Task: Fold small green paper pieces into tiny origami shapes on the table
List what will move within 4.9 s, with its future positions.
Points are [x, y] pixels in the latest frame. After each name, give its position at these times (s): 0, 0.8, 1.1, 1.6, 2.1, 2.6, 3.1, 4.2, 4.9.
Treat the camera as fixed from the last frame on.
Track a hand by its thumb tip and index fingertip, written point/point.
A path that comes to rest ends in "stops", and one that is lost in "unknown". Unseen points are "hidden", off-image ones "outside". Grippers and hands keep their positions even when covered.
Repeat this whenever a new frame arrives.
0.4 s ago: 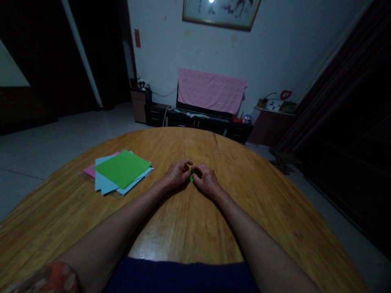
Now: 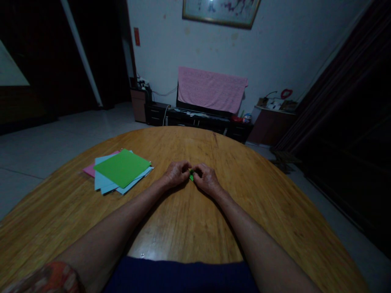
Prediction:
small folded green paper: [191, 177] [194, 179] [194, 179] [196, 179] [194, 176] [194, 175] [195, 175] [193, 176] [194, 166]
left hand: [189, 174]/[192, 171] [187, 177]/[192, 179] [190, 178]/[192, 180] [193, 179]/[191, 181] [193, 179]/[191, 177] [193, 177]/[188, 179] [194, 175]/[191, 178] [194, 174]/[191, 178] [194, 169]/[190, 165]
right hand: [195, 174]/[192, 173] [201, 180]/[194, 179] [200, 179]/[194, 179] [200, 178]/[194, 180] [196, 178]/[195, 175] [195, 180]/[192, 178] [195, 179]/[191, 174] [192, 174]/[192, 171] [191, 172]/[193, 168]

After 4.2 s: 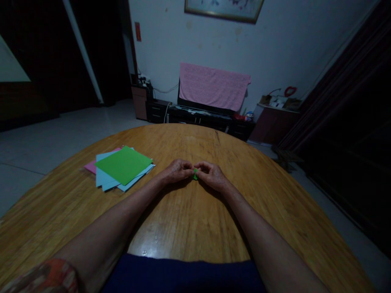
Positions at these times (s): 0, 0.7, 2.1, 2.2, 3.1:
small folded green paper: [195, 174] [196, 163] [194, 173] stops
left hand: [196, 172]/[193, 176] [196, 166]/[192, 163] [196, 168]/[193, 169] unknown

